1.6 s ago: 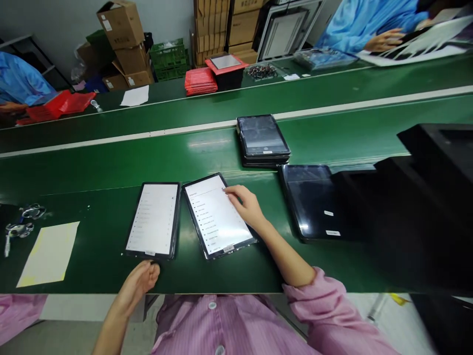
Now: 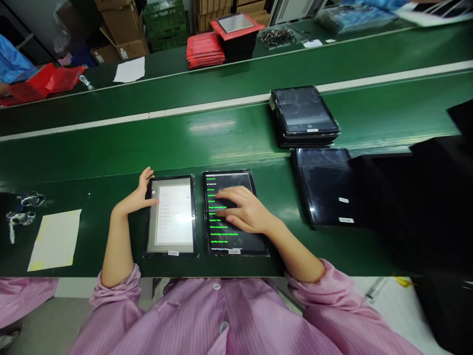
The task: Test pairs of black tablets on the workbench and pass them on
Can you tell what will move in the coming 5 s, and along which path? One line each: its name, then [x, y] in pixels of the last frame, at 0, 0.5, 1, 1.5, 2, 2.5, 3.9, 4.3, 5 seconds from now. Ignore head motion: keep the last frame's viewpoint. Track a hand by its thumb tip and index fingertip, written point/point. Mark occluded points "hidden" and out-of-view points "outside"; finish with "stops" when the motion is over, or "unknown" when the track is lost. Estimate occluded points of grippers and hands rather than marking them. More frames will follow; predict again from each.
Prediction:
black tablet: [171, 215] [171, 215] [171, 215] [171, 214] [177, 215] [177, 214] [183, 214] [189, 213] [189, 216]
left hand: [161, 203]/[151, 168] [154, 227]/[154, 177] [158, 217]/[148, 170] [158, 210]/[146, 170] [187, 175]/[191, 175] [188, 177]/[190, 177] [199, 170]/[195, 180] [192, 165]/[196, 172] [197, 175]/[202, 177]
right hand: [227, 216]/[217, 214] [230, 216]/[223, 219] [239, 204]/[230, 210] [238, 203]/[228, 205] [262, 174]/[241, 170] [258, 177]/[239, 174] [271, 169]/[249, 169] [268, 168]/[251, 167] [276, 167]/[248, 165]

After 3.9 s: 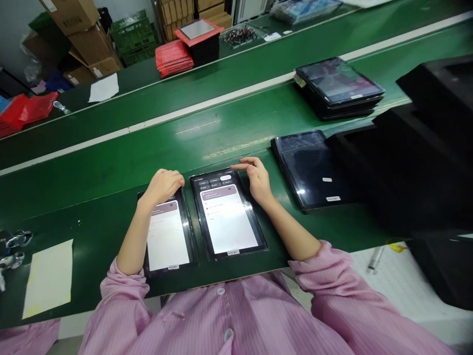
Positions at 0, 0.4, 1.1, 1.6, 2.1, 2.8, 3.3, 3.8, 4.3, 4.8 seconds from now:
left hand: [184, 178]/[183, 187] [174, 174]/[183, 180] [183, 183]/[190, 183] [173, 190]/[177, 172] [168, 212]/[176, 174] [171, 221]/[180, 179] [175, 218]/[181, 178] [174, 215]/[183, 190] [175, 215]/[184, 202] [176, 215]/[184, 198]
right hand: [251, 165]/[232, 167] [249, 164]/[234, 165] [254, 162]/[231, 164] [239, 172]/[225, 173] [226, 198]/[225, 162] [229, 202]/[229, 161] [237, 190]/[238, 174] [239, 192]/[241, 184] [239, 193]/[241, 187] [239, 193]/[239, 183]

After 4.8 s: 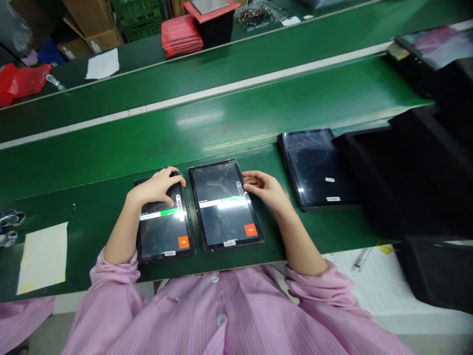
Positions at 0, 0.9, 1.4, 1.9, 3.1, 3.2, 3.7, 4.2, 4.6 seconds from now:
left hand: [175, 204]/[183, 188] [173, 204]/[183, 187] [173, 204]/[183, 187] [172, 204]/[183, 188] [173, 204]/[183, 188] [173, 204]/[183, 188] [170, 203]/[178, 183] [142, 241]/[133, 229] [176, 198]/[177, 180]
right hand: [241, 186]/[241, 176] [241, 187]/[241, 176] [241, 186]/[242, 176] [241, 186]/[242, 176] [241, 186]/[242, 176] [241, 186]/[242, 176] [243, 186]/[241, 178] [221, 225]/[214, 210] [238, 168]/[237, 163]

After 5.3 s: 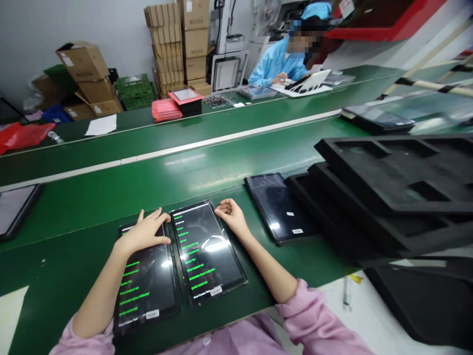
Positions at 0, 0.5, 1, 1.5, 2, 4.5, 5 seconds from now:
black tablet: [206, 249] [205, 252] [199, 260] [195, 281] [118, 303] [162, 176] [162, 176]
black tablet: [146, 273] [145, 274] [137, 281] [137, 281] hidden hidden hidden
black tablet: outside outside outside outside outside outside [24, 212]
black tablet: [13, 209] [13, 209] [13, 209] [13, 209] [13, 209] [68, 199] [77, 192]
left hand: [171, 240]/[170, 227] [174, 224]/[172, 226] [187, 280]/[183, 249] [192, 297]/[170, 254] [91, 303]/[96, 268] [33, 221]/[45, 215] [46, 231]/[55, 216]
right hand: [215, 211]/[220, 206] [214, 213]/[222, 206] [244, 230]/[230, 223] [263, 242]/[230, 226] [175, 256]/[168, 235] [201, 204]/[197, 201] [203, 202]/[199, 198]

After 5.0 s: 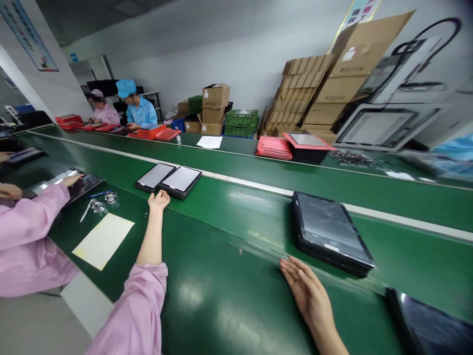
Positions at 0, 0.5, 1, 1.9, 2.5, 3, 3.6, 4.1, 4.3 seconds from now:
black tablet: [155, 176] [159, 176] [164, 175] [173, 180] [211, 238] [207, 275] [199, 270] [195, 276] [196, 275]
black tablet: [181, 179] [186, 181] [191, 180] [202, 184] [262, 238] outside [271, 348] stops
left hand: [153, 193]/[161, 187] [152, 191]/[162, 189] [154, 191]/[159, 191] [170, 194]/[179, 191] [250, 278]/[258, 279] outside [205, 218]/[213, 226] [197, 244]/[203, 219] [190, 229]/[199, 214]
right hand: [298, 267]/[289, 257] [303, 271]/[294, 260] [303, 271]/[297, 261] [309, 271]/[304, 261] [330, 280]/[322, 274] outside outside/[247, 334] outside outside/[266, 339]

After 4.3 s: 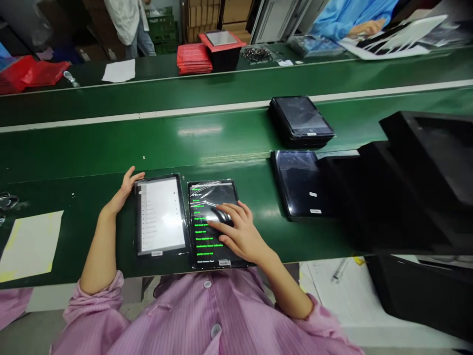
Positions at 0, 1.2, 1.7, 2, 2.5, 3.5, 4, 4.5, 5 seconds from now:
black tablet: [160, 215] [160, 215] [160, 215] [159, 216] [160, 223] stops
left hand: [128, 186]/[136, 167] [138, 205]/[127, 180] [139, 205]/[126, 181] [138, 186]/[135, 172] [175, 174]/[175, 181] [173, 189]/[177, 182] [172, 182]/[176, 181] [173, 189]/[177, 179] [177, 177]/[180, 179]
right hand: [221, 235]/[210, 222] [217, 227]/[210, 222] [220, 208]/[211, 210] [216, 215]/[209, 218] [233, 186]/[224, 182] [245, 183]/[228, 185] stops

